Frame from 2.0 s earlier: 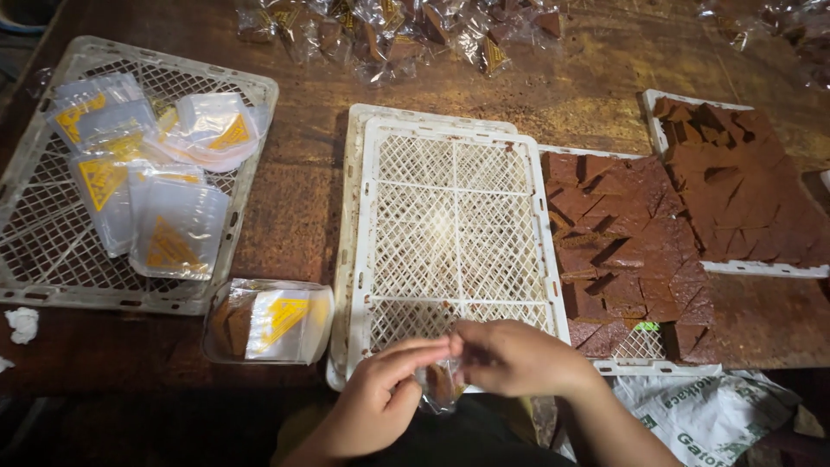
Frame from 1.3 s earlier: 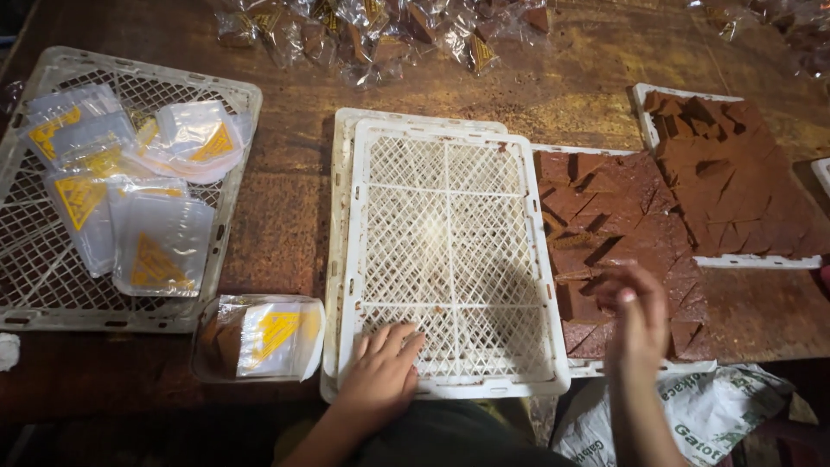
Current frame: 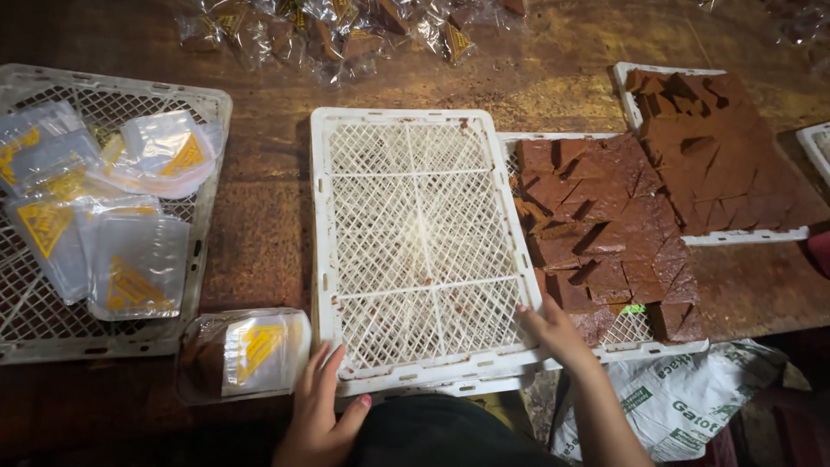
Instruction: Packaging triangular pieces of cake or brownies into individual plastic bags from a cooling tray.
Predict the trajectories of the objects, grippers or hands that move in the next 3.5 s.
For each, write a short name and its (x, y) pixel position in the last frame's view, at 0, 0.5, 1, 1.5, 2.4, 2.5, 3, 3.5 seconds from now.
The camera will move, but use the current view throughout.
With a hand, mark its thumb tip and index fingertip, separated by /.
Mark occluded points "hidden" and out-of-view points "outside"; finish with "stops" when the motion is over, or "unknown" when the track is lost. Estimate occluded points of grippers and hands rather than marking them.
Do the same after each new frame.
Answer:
empty white mesh tray: (421, 239) (426, 234) (421, 250) (428, 247) (414, 394) stops
white tray of sliced cake: (597, 237) (597, 237) (597, 237) (597, 237) (601, 216) (597, 213) (484, 220) (461, 229)
triangular cake piece: hidden hidden hidden hidden hidden hidden (392, 241) (356, 255)
left hand: (364, 402)/(343, 349) (331, 397)/(320, 372) (332, 419)/(303, 383) (396, 393)/(395, 358) (447, 376)/(448, 330) (450, 373)/(439, 327) (451, 408)/(444, 366) (432, 408)/(433, 370)
right hand: (519, 309)/(522, 316) (527, 302)/(521, 299) (523, 331)/(525, 316) (602, 358)/(594, 355) (602, 301)/(608, 300) (586, 290)/(567, 253) (458, 334)/(446, 326) (432, 349)/(433, 375)

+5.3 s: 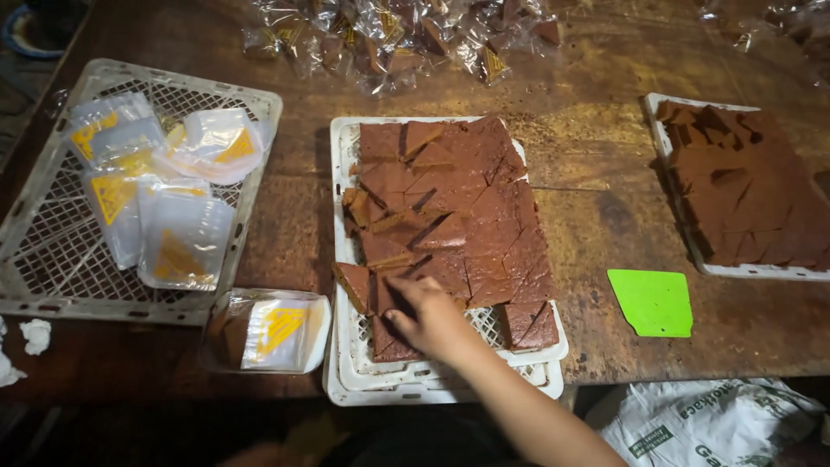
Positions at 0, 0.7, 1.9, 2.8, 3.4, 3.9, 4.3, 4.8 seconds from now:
triangular cake piece: (418, 279) (466, 305) hidden hidden hidden hidden hidden hidden
triangular cake piece: hidden (374, 290) (409, 266) hidden hidden hidden hidden hidden
triangular cake piece: hidden hidden hidden (386, 282) (359, 335) hidden hidden hidden
triangular cake piece: (353, 283) (353, 283) (353, 283) (353, 283) (353, 283) (352, 286) (328, 313) (373, 175)
clear bag with yellow label: hidden hidden hidden (286, 323) (329, 288) hidden hidden hidden
clear bag with yellow label: hidden hidden hidden hidden (272, 329) (287, 325) (321, 326) (369, 163)
left hand: (321, 446)/(338, 463) (309, 346)/(303, 350) (312, 349)/(321, 338) (314, 354)/(311, 356) (340, 347)/(363, 303) (312, 352)/(305, 357) (318, 332)/(332, 313) (315, 347)/(326, 331)
right hand: (392, 320)/(388, 274) (447, 314)/(458, 289) (426, 284)/(429, 279) (387, 312)/(381, 263) (376, 343)/(362, 324) (357, 280)/(349, 257) (339, 323)/(324, 300) (411, 279)/(379, 235)

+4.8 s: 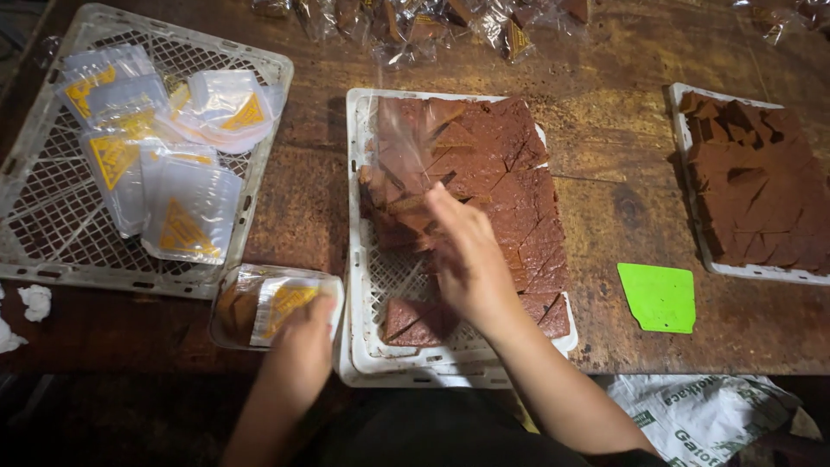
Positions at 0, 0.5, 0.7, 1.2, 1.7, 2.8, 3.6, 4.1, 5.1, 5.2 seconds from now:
triangular cake piece: (402, 318) (395, 283) (384, 279) (362, 294) (346, 297) hidden hidden hidden hidden hidden
triangular cake piece: hidden hidden hidden hidden hidden hidden hidden hidden (427, 273) (382, 308)
clear bag with yellow label: (288, 309) (293, 307) (288, 302) (315, 285) (314, 299) hidden hidden hidden hidden hidden
clear bag with yellow label: hidden hidden hidden hidden hidden (290, 312) (302, 308) (368, 306) hidden hidden
clear bag with yellow label: hidden hidden hidden hidden hidden hidden hidden (294, 311) (299, 309) (349, 294)
left hand: (328, 328)/(339, 313) (330, 329)/(335, 319) (319, 320)/(332, 288) (289, 316)/(291, 272) (302, 325)/(312, 276) (364, 335)/(389, 290) (338, 330)/(348, 322) (359, 338)/(377, 304) (328, 329)/(337, 316) (349, 330)/(365, 288)
right hand: (436, 267)/(408, 220) (421, 299)/(415, 285) (414, 299)/(398, 292) (377, 310)/(387, 280) (367, 307)/(348, 290) (387, 323)/(383, 303) (449, 309)/(454, 301) (459, 322)/(445, 307) (455, 266)/(442, 258) (412, 319)/(397, 296)

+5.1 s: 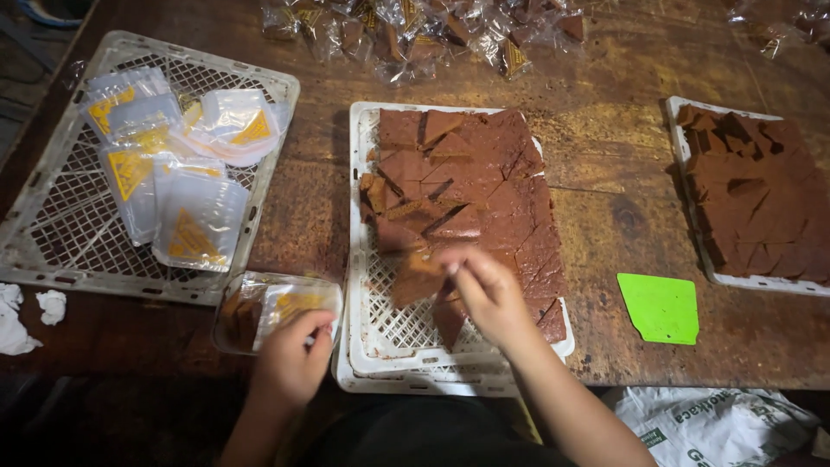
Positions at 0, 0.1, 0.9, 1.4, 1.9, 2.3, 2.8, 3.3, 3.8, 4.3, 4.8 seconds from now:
triangular cake piece: (418, 276) (373, 309) (443, 205) hidden hidden hidden hidden hidden hidden hidden hidden
triangular cake piece: hidden hidden hidden (451, 251) (439, 329) hidden hidden hidden hidden hidden hidden
triangular cake piece: hidden hidden hidden hidden hidden (452, 322) (405, 310) hidden hidden hidden hidden
triangular cake piece: hidden hidden hidden hidden hidden hidden (494, 269) (485, 263) (449, 280) (404, 287) hidden
clear bag with yellow label: (296, 311) (343, 297) (441, 192) hidden hidden hidden hidden hidden hidden hidden hidden
clear bag with yellow label: hidden (285, 319) (285, 316) (296, 307) (431, 331) hidden hidden hidden hidden hidden hidden
clear bag with yellow label: hidden hidden hidden hidden (292, 313) (301, 306) (402, 308) hidden hidden hidden hidden
clear bag with yellow label: hidden hidden hidden hidden hidden hidden (292, 313) (296, 310) (296, 308) (420, 312) hidden
left hand: (324, 333)/(334, 320) (345, 334)/(361, 292) (336, 333)/(346, 311) (333, 328)/(339, 319) (388, 347)/(409, 326) (327, 332)/(329, 334) (398, 357)/(426, 328) (322, 333)/(319, 340) (327, 324)/(334, 318) (404, 367)/(437, 344) (311, 330)/(319, 324)
right hand: (444, 270)/(432, 261) (402, 319)/(388, 298) (497, 272)/(485, 233) (449, 280)/(449, 253) (453, 311)/(424, 303) (455, 322)/(438, 323) (421, 336)/(418, 322) (490, 297)/(471, 280) (470, 293)/(474, 288) (434, 312)/(422, 300) (447, 345)/(450, 308)

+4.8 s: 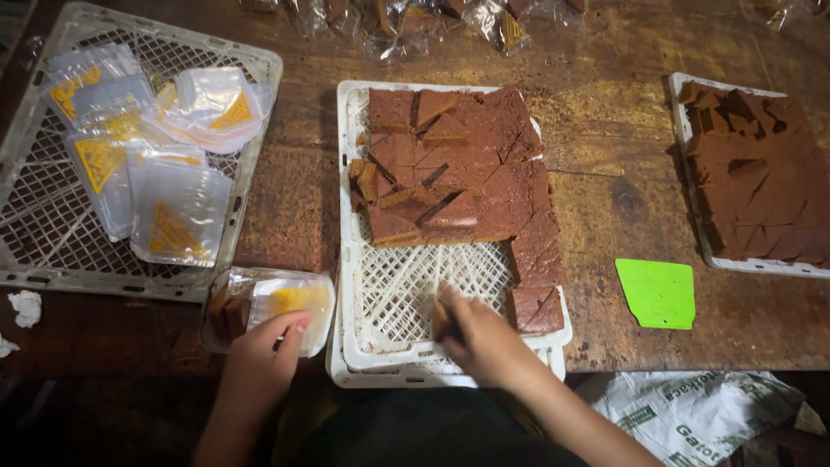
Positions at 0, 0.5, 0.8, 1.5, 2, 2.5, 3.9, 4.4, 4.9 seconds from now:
white tray of sliced cake: (450, 213) (450, 213) (450, 213) (450, 213) (450, 213) (450, 213) (450, 213) (452, 221) (452, 231)
triangular cake piece: (444, 318) (408, 317) (432, 183) hidden hidden hidden hidden hidden hidden
triangular cake piece: (543, 313) (543, 313) (525, 304) (496, 291) (503, 282) (650, 285) stops
triangular cake piece: (528, 304) (528, 304) (510, 305) (481, 307) (482, 315) (482, 315) (477, 312) (480, 314) (486, 320)
clear bag with yellow label: (288, 305) (380, 302) (429, 177) hidden hidden hidden hidden hidden hidden
left hand: (302, 331)/(311, 324) (384, 348)/(410, 304) (357, 347)/(380, 319) (380, 347)/(397, 334) (383, 350)/(396, 335) (386, 351)/(397, 336) (386, 351)/(398, 340) (387, 352)/(399, 352) (371, 358)/(369, 350)
right hand: (444, 345)/(446, 306) (405, 329)/(410, 305) (520, 296)/(523, 249) (523, 309)/(524, 291) (526, 304)/(541, 303) (649, 311)/(655, 305) (503, 313)/(496, 306) (500, 310)/(493, 303) (499, 333)/(493, 314)

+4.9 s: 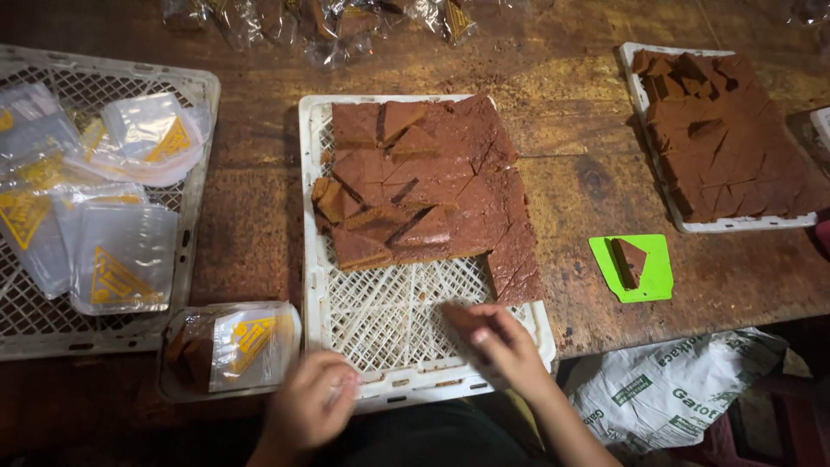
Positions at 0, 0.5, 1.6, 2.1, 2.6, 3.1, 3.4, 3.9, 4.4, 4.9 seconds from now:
triangular cake piece: (463, 322) (434, 294) hidden hidden hidden hidden hidden hidden hidden hidden
triangular cake piece: hidden hidden (417, 235) (424, 322) (446, 303) (411, 311) hidden hidden hidden hidden
triangular cake piece: hidden hidden hidden (412, 324) (416, 314) (412, 312) (410, 311) (352, 340) hidden hidden
triangular cake piece: hidden hidden hidden (385, 336) (407, 354) (407, 354) (407, 354) (407, 354) (407, 354) (433, 286)
clear bag with yellow label: hidden hidden (245, 343) (316, 313) (360, 328) (412, 328) hidden hidden hidden hidden
clear bag with yellow label: hidden hidden hidden (244, 350) (244, 350) (244, 350) (252, 342) (301, 326) hidden hidden
clear bag with yellow label: hidden hidden hidden hidden hidden hidden hidden (239, 353) (246, 347) (278, 322)
left hand: (348, 380)/(346, 371) (257, 361)/(251, 358) (277, 364)/(280, 372) (341, 365)/(350, 346) (386, 377)/(401, 338) (396, 398)/(426, 377) (286, 366)/(285, 369) (299, 353)/(313, 313) (279, 373)/(291, 365) (290, 358)/(303, 336)
right hand: (478, 333)/(471, 314) (451, 295)/(457, 286) (434, 248)/(417, 234) (415, 356)/(427, 312) (472, 297)/(474, 283) (439, 342)/(418, 332) (399, 323)/(392, 281) (381, 355)/(356, 335) (442, 313)/(411, 292) (452, 293)/(444, 276)

